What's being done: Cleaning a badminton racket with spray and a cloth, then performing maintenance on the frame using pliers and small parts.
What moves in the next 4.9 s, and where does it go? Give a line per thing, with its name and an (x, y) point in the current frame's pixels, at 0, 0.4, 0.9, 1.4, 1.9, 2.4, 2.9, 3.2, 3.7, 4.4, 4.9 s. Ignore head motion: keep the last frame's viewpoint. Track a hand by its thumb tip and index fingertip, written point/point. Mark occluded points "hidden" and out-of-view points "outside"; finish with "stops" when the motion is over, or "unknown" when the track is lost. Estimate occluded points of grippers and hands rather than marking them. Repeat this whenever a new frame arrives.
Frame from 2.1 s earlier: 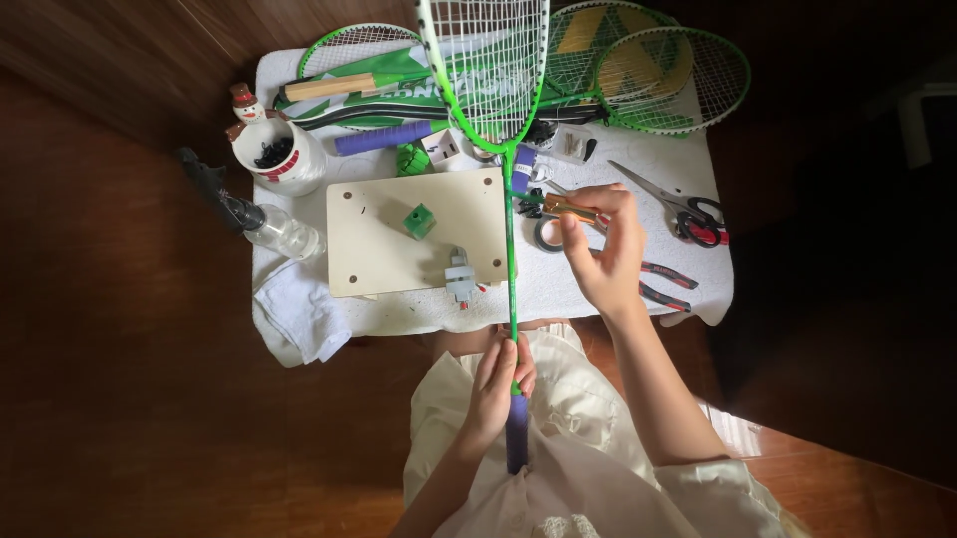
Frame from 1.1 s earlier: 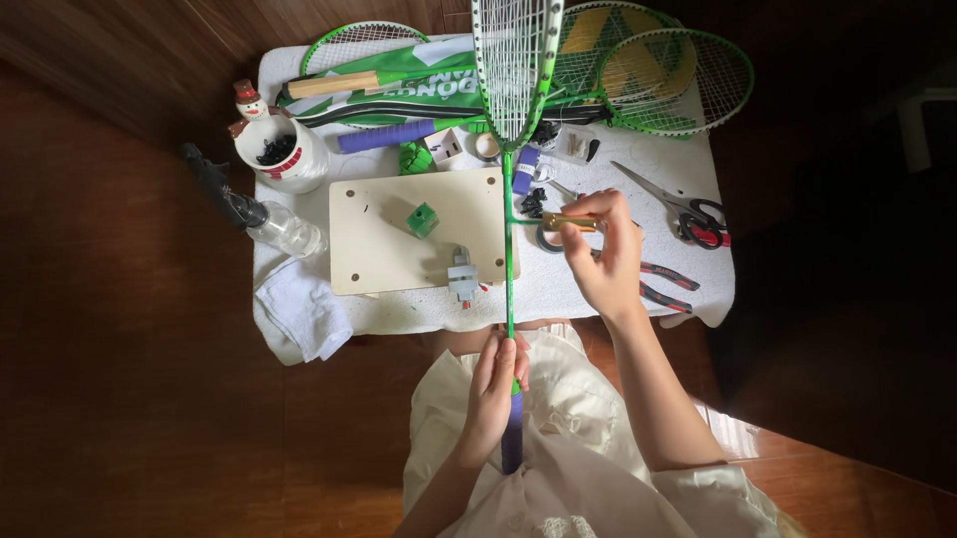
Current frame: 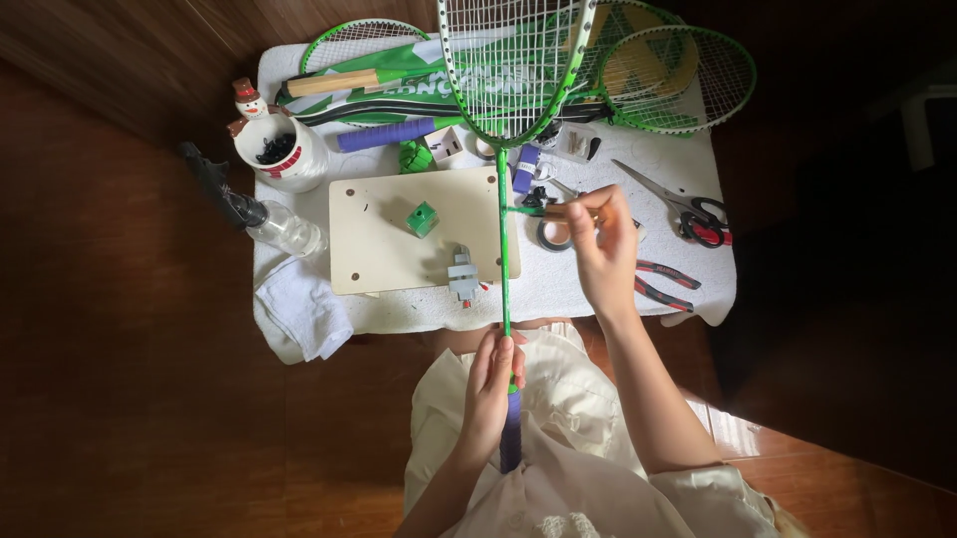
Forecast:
gold nail polish cap with green brush: (558, 214) (573, 207) (556, 240) (561, 225) (554, 229) (554, 229) (559, 233) (559, 231) (549, 255) (551, 251) (560, 233)
right hand: (574, 205)/(579, 213) (578, 211)/(586, 214) (553, 244)/(573, 235) (562, 236)/(582, 230) (565, 227)/(571, 224) (565, 225)/(570, 233) (569, 226)/(575, 235) (568, 226)/(574, 235) (544, 256)/(562, 250) (549, 248)/(565, 241) (570, 237)/(579, 231)

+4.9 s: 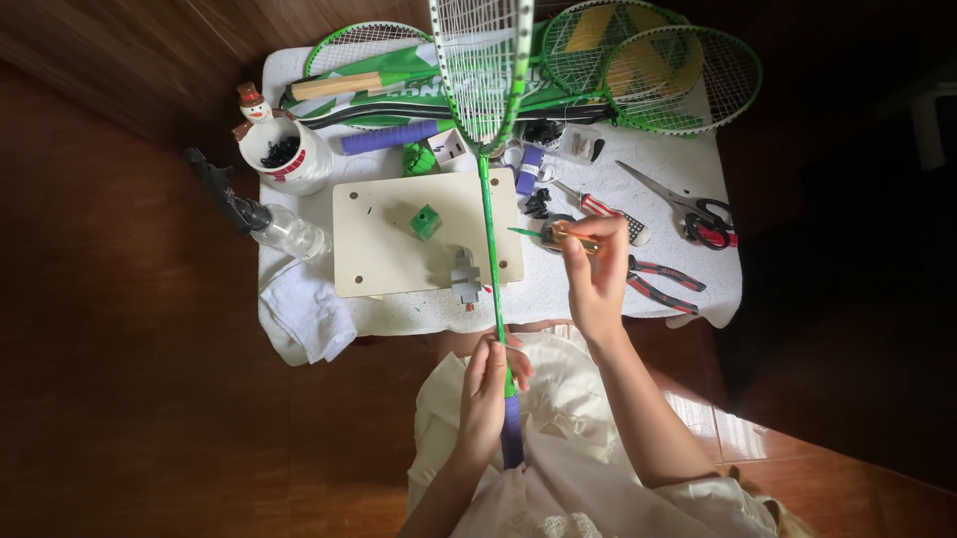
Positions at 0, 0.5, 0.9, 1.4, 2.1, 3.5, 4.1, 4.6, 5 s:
green and white badminton racket with purple grip: (484, 170) (488, 171) (488, 171) (489, 171) (494, 170) (513, 168) (508, 169) (503, 170) (435, 175)
gold nail polish cap with green brush: (559, 236) (551, 235) (545, 243) (552, 238) (557, 227) (566, 233) (561, 240) (560, 247) (540, 198)
left hand: (494, 343)/(518, 346) (498, 346)/(522, 351) (498, 345)/(522, 352) (498, 344)/(521, 352) (498, 345)/(520, 351) (507, 348)/(525, 342) (507, 348)/(526, 343) (503, 349)/(522, 343) (471, 355)/(485, 347)
right hand: (570, 240)/(579, 234) (565, 223)/(568, 231) (557, 234)/(562, 237) (554, 234)/(563, 238) (563, 226)/(569, 229) (583, 232)/(587, 232) (563, 237)/(574, 245) (566, 239)/(576, 245) (548, 203)/(553, 192)

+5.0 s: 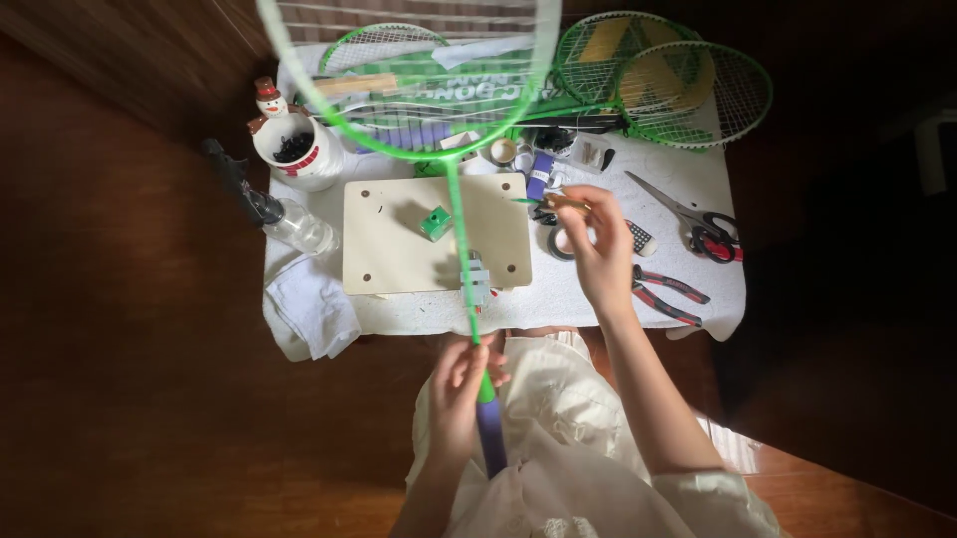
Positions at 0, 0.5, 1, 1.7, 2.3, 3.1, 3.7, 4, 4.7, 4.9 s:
green and white badminton racket with purple grip: (453, 175) (358, 210) (361, 210) (419, 189) (520, 180) (519, 180) (511, 181) (513, 182) (523, 184) (525, 187)
gold nail polish cap with green brush: (556, 203) (435, 197) (427, 203) (500, 179) (570, 246) (581, 244) (574, 242) (578, 240) (581, 230) (579, 228)
left hand: (480, 355)/(493, 348) (430, 361)/(435, 356) (432, 361)/(438, 356) (455, 353)/(475, 352) (505, 348)/(519, 356) stops
right hand: (565, 208)/(570, 198) (434, 209)/(432, 178) (422, 214)/(417, 188) (492, 186)/(508, 168) (588, 236)/(603, 244) (597, 235)/(611, 244) (588, 233)/(603, 241) (590, 234)/(605, 241) (596, 221)/(608, 229) (598, 219)/(609, 227)

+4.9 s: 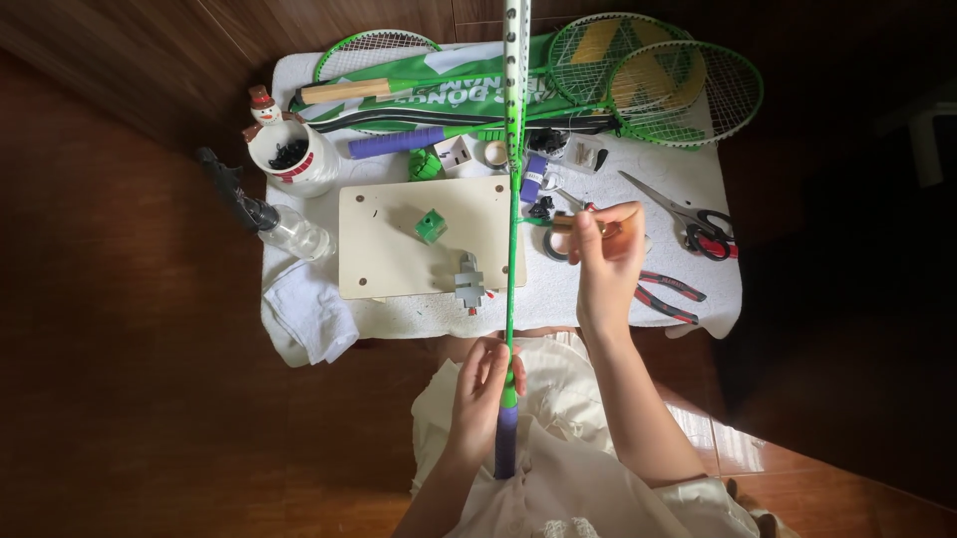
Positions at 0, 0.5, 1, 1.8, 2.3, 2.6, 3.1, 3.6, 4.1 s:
right hand: (587, 214)/(599, 222) (582, 215)/(596, 221) (582, 219)/(601, 224) (591, 219)/(614, 226) (588, 224)/(612, 229) (588, 223)/(613, 232) (589, 223)/(615, 230) (593, 216)/(618, 225) (585, 218)/(610, 225)

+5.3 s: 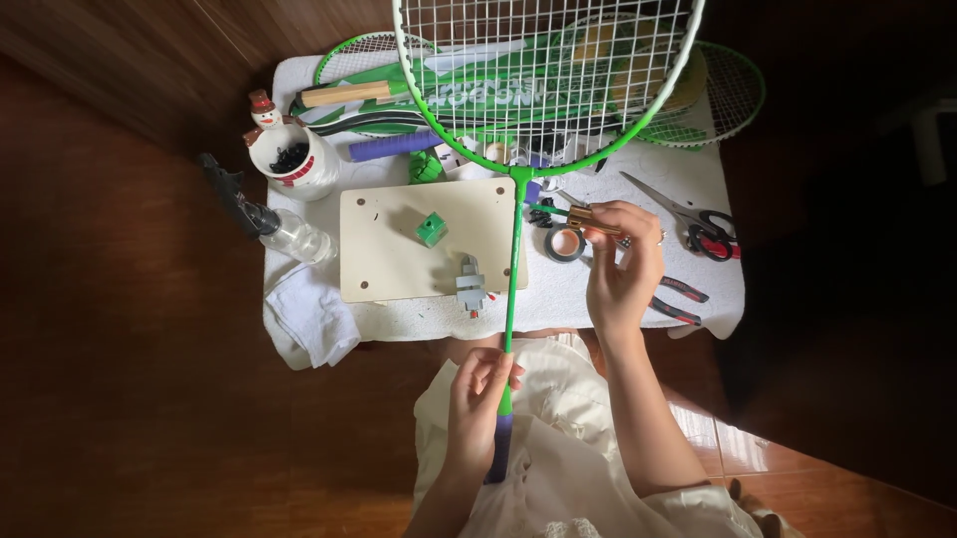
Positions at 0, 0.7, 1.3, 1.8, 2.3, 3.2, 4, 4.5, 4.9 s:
gold nail polish cap with green brush: (583, 217) (585, 214) (574, 219) (578, 216) (588, 213) (575, 223) (586, 216) (597, 223) (581, 238)
right hand: (584, 225)/(598, 216) (589, 220)/(598, 212) (590, 231)/(591, 222) (594, 227)/(596, 215) (596, 225)/(602, 212) (582, 228)/(596, 221) (590, 224)/(602, 214) (610, 233)/(621, 219) (587, 246)/(598, 233)

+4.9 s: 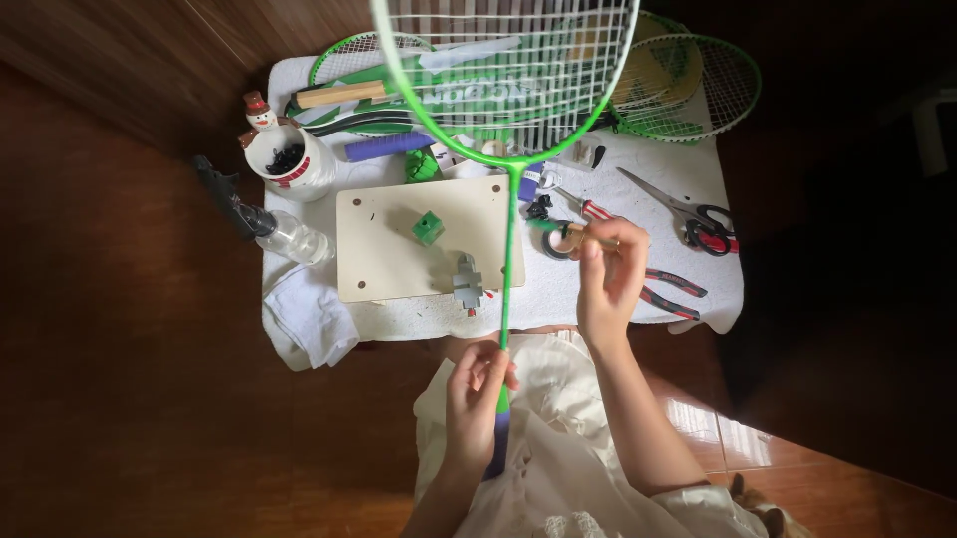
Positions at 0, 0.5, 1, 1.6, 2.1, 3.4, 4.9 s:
green and white badminton racket with purple grip: (514, 181) (334, 193) (358, 200) (351, 203) (356, 196) (501, 150) (497, 154)
gold nail polish cap with green brush: (579, 235) (435, 194) (417, 202) (421, 202) (424, 218) (558, 228) (561, 227)
left hand: (501, 358)/(507, 356) (415, 360)/(428, 343) (433, 364)/(455, 351) (432, 369)/(452, 357) (430, 361)/(456, 358) (513, 344)/(528, 351) (512, 346)/(527, 355)
right hand: (585, 242)/(596, 229) (439, 206)/(435, 175) (425, 207)/(409, 185) (425, 211)/(411, 187) (426, 223)/(415, 203) (570, 236)/(579, 218) (570, 238)/(583, 223)

